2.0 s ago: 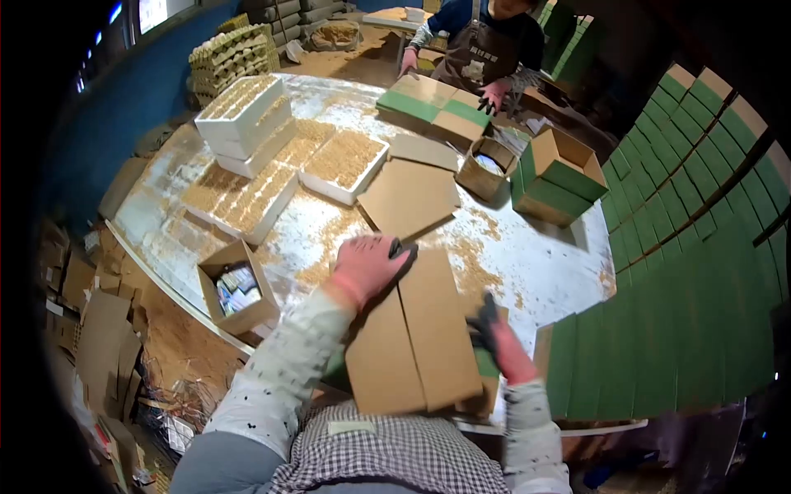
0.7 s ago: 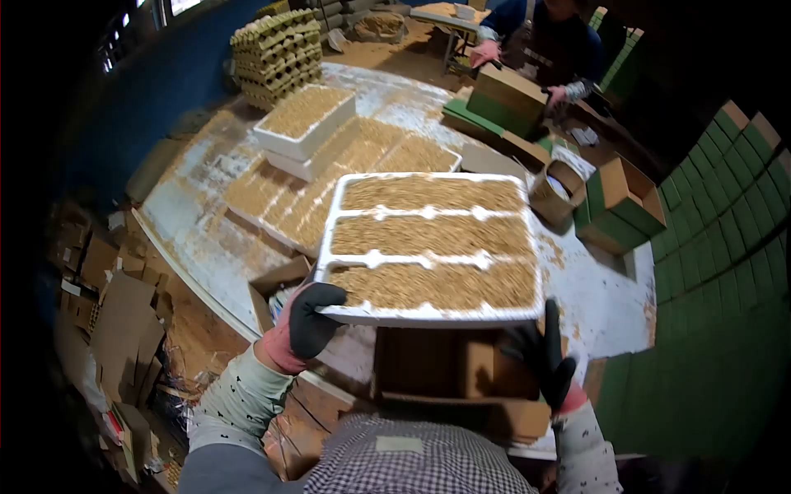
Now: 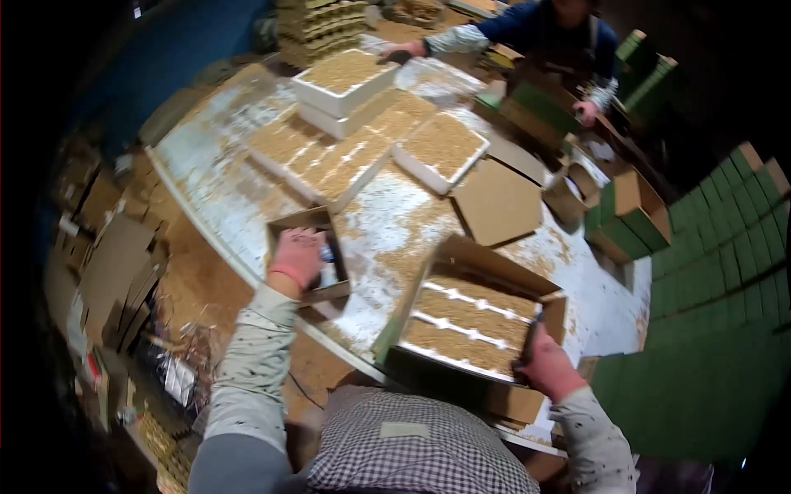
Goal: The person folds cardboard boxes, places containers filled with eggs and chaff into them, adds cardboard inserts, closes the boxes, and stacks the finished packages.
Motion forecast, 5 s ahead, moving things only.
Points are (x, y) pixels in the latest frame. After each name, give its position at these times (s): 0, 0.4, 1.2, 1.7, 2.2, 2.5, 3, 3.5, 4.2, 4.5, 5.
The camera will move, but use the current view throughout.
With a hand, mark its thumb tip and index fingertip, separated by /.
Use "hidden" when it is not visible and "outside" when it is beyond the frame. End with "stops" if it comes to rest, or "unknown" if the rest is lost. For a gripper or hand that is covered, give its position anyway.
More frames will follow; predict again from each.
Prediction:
green and brown cardboard box: (476, 324) (482, 320) (482, 320) (470, 322) (626, 385) hidden (760, 399) hidden hidden hidden hidden
green and brown cardboard box: hidden (561, 348) (561, 348) (561, 348) (561, 348) (561, 348) (561, 348) (550, 354) (501, 362) (539, 345) (538, 338)
foam tray of eggs and chaff: (467, 327) (471, 307) hidden hidden hidden hidden hidden hidden hidden hidden hidden
cardboard insert sheet: (497, 203) (499, 202) (492, 324) (474, 328) (656, 370) hidden hidden hidden hidden hidden hidden
left hand: (323, 259)/(320, 240) (322, 240)/(324, 218) (469, 337)/(492, 308) (426, 337)/(417, 275) (584, 332)/(590, 314) (760, 340)/(759, 316) (726, 330)/(735, 314) (532, 292)/(550, 258) (519, 369)/(558, 338) (492, 452)/(516, 443) (527, 320)/(521, 298)
right hand: (517, 360)/(537, 320) (501, 230)/(513, 232) (523, 366)/(539, 328) (500, 348)/(502, 336) (633, 455)/(677, 433) unknown

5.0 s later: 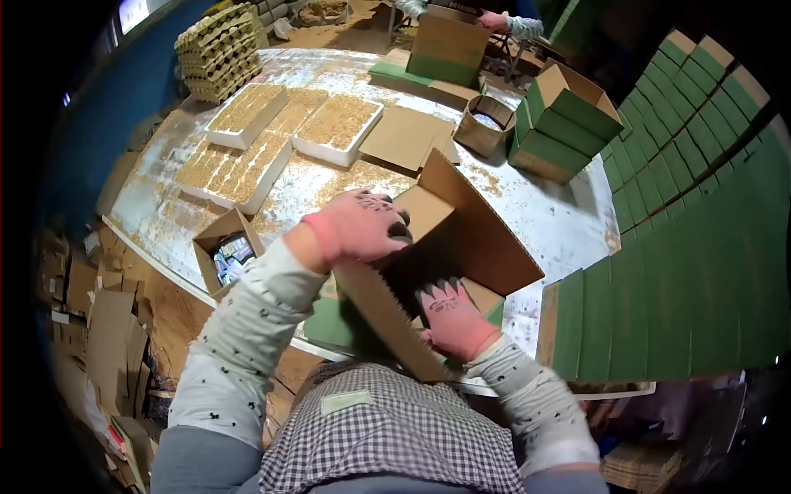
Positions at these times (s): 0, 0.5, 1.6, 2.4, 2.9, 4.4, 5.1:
green and brown cardboard box: (433, 266) (396, 289) (397, 262) (327, 285) (397, 265) (396, 229) (405, 279)
foam tray of eggs and chaff: (251, 173) (251, 173) (276, 163) (384, 243) (395, 264) (387, 235) hidden
cardboard insert sheet: (408, 138) (408, 138) (408, 138) (408, 138) (408, 138) (462, 137) (407, 285)
left hand: (401, 247)/(395, 227) (368, 221)/(361, 196) (244, 220)/(248, 209) (325, 276)/(314, 232) (270, 252)/(289, 221) (345, 264)/(348, 205) (363, 310)/(337, 257)
right hand: (421, 340)/(423, 293) (497, 263)/(493, 253) (431, 331)/(429, 273) (489, 276)/(476, 254) (468, 295)/(477, 258) (512, 203)/(524, 163) (449, 292)/(449, 287)

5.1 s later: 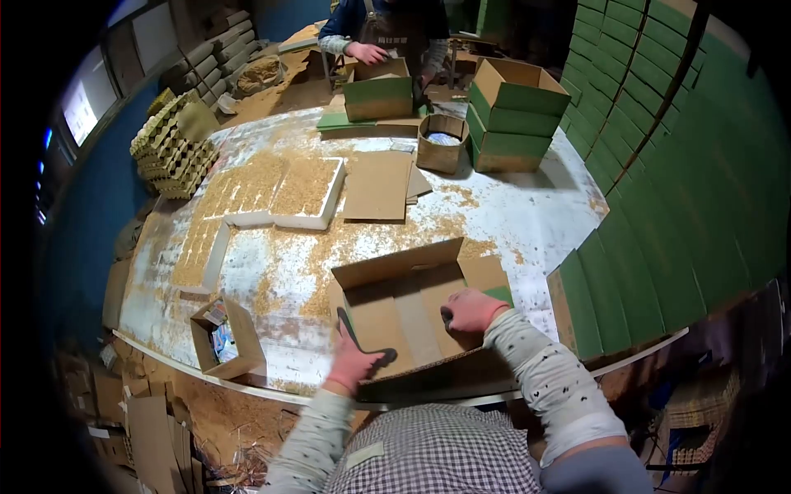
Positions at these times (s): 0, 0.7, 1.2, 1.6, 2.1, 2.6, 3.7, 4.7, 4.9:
green and brown cardboard box: (488, 284) (488, 284) (488, 284) (458, 325) (448, 322) (419, 302) (393, 303) (403, 303) (403, 303)
foam tray of eggs and chaff: (200, 256) (200, 256) (200, 256) (200, 256) (200, 256) (200, 256) (200, 256) (318, 231) (414, 258)
left hand: (382, 358)/(343, 316) (697, 70)/(683, 45) (718, 93)/(708, 80) (433, 282)/(421, 260) (431, 322)/(435, 284) (361, 304)/(341, 267) (197, 259)/(191, 256) (237, 289)/(244, 279) (315, 309)/(312, 275)

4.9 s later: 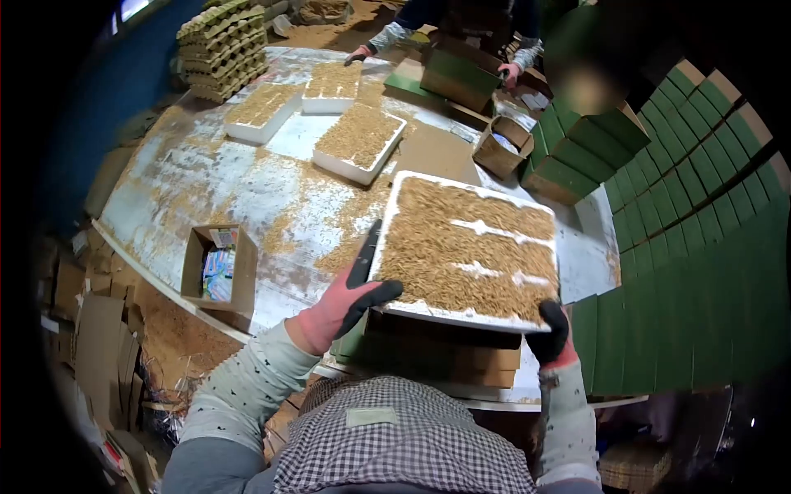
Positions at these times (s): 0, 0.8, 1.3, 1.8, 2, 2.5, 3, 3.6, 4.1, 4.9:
green and brown cardboard box: (445, 340) (445, 340) (445, 340) (445, 340) (445, 340) (433, 296) hidden hidden hidden hidden
green and brown cardboard box: (390, 326) (390, 326) (390, 326) (390, 326) (390, 326) (390, 326) (390, 326) (408, 316) (425, 307) (451, 309)
foam tray of eggs and chaff: (467, 253) (427, 289) (427, 289) hidden hidden hidden hidden hidden hidden hidden
cardboard insert sheet: (435, 154) (435, 154) (425, 160) (442, 288) (435, 301) (438, 304) (750, 265) hidden hidden hidden
left hand: (387, 283)/(385, 242) (211, 264)/(204, 259) (416, 280)/(413, 254) (399, 301)/(409, 279) (387, 304)/(392, 292) (391, 318)/(363, 269) (699, 214)/(705, 220) unknown
right hand: (555, 323)/(544, 299) (468, 310)/(477, 300) (426, 177)/(437, 172) (482, 337)/(463, 326) (478, 321)/(472, 301) (489, 304)/(493, 284) unknown

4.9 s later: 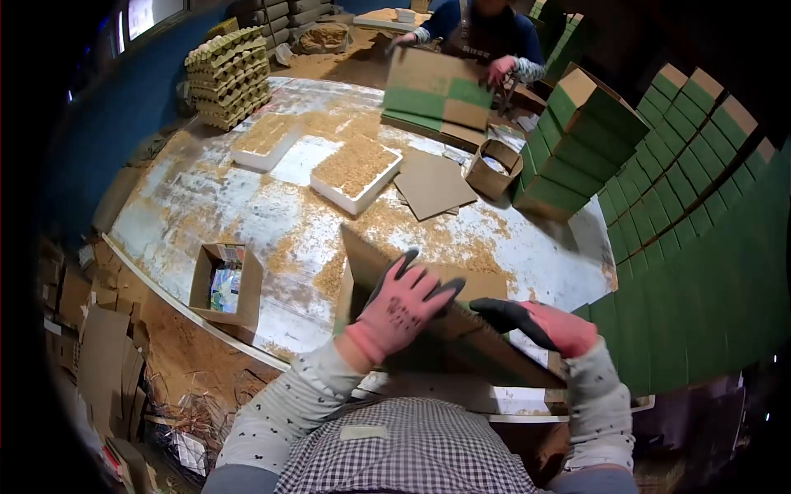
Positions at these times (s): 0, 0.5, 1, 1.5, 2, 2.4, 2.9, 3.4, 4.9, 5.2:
green and brown cardboard box: (445, 324) (465, 310) (473, 316) (433, 265) (421, 281) (427, 281) (427, 281) (399, 299) stops
foam tray of eggs and chaff: (356, 173) (356, 173) (356, 173) (356, 173) (357, 168) (370, 155) (447, 276) (383, 303) (377, 294) (377, 294)
cardboard insert sheet: (434, 185) (434, 185) (434, 185) (434, 185) (434, 185) (434, 185) (434, 185) (434, 185) (530, 197) (487, 258)
small colorful packets: hidden hidden hidden hidden hidden hidden hidden hidden (364, 272) (383, 318)
left hand: (434, 313)/(457, 289) (413, 303)/(415, 257) (460, 276)/(450, 253) (357, 248)/(371, 245) (351, 193)/(326, 195) (319, 200)/(323, 193) (367, 312)/(362, 263) (319, 295)/(315, 257) (330, 297)/(334, 286) (306, 260)/(304, 244)
right hand: (497, 314)/(481, 305) (463, 263)/(473, 214) (523, 289)/(537, 256) (483, 334)/(495, 317) (446, 342)/(451, 325) (446, 345)/(451, 301) (514, 324)/(522, 294) (443, 339)/(457, 309) (573, 267)/(601, 236) (506, 324)/(531, 283)

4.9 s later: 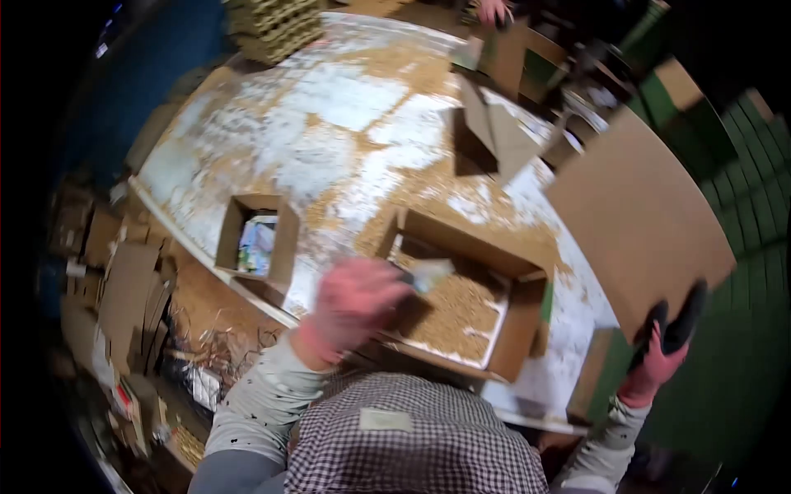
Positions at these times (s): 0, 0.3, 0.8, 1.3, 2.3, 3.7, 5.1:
green and brown cardboard box: (457, 296) (457, 296) (444, 304) (497, 334) hidden hidden hidden
cardboard insert sheet: (639, 222) (578, 291) (440, 310) (479, 325) hidden hidden hidden
stack of green cardboard boxes: (692, 395) (692, 395) (692, 395) (692, 395) (692, 395) (693, 433) (714, 419)
small colorful packets: (423, 273) (434, 324) hidden hidden hidden hidden hidden
left hand: (375, 295)/(382, 283) (348, 243)/(347, 223) (368, 308)/(357, 237) (438, 311)/(444, 267) unknown
right hand: (656, 315)/(692, 289) (572, 365)/(611, 324) (498, 339)/(503, 329) (494, 402)/(553, 362) unknown

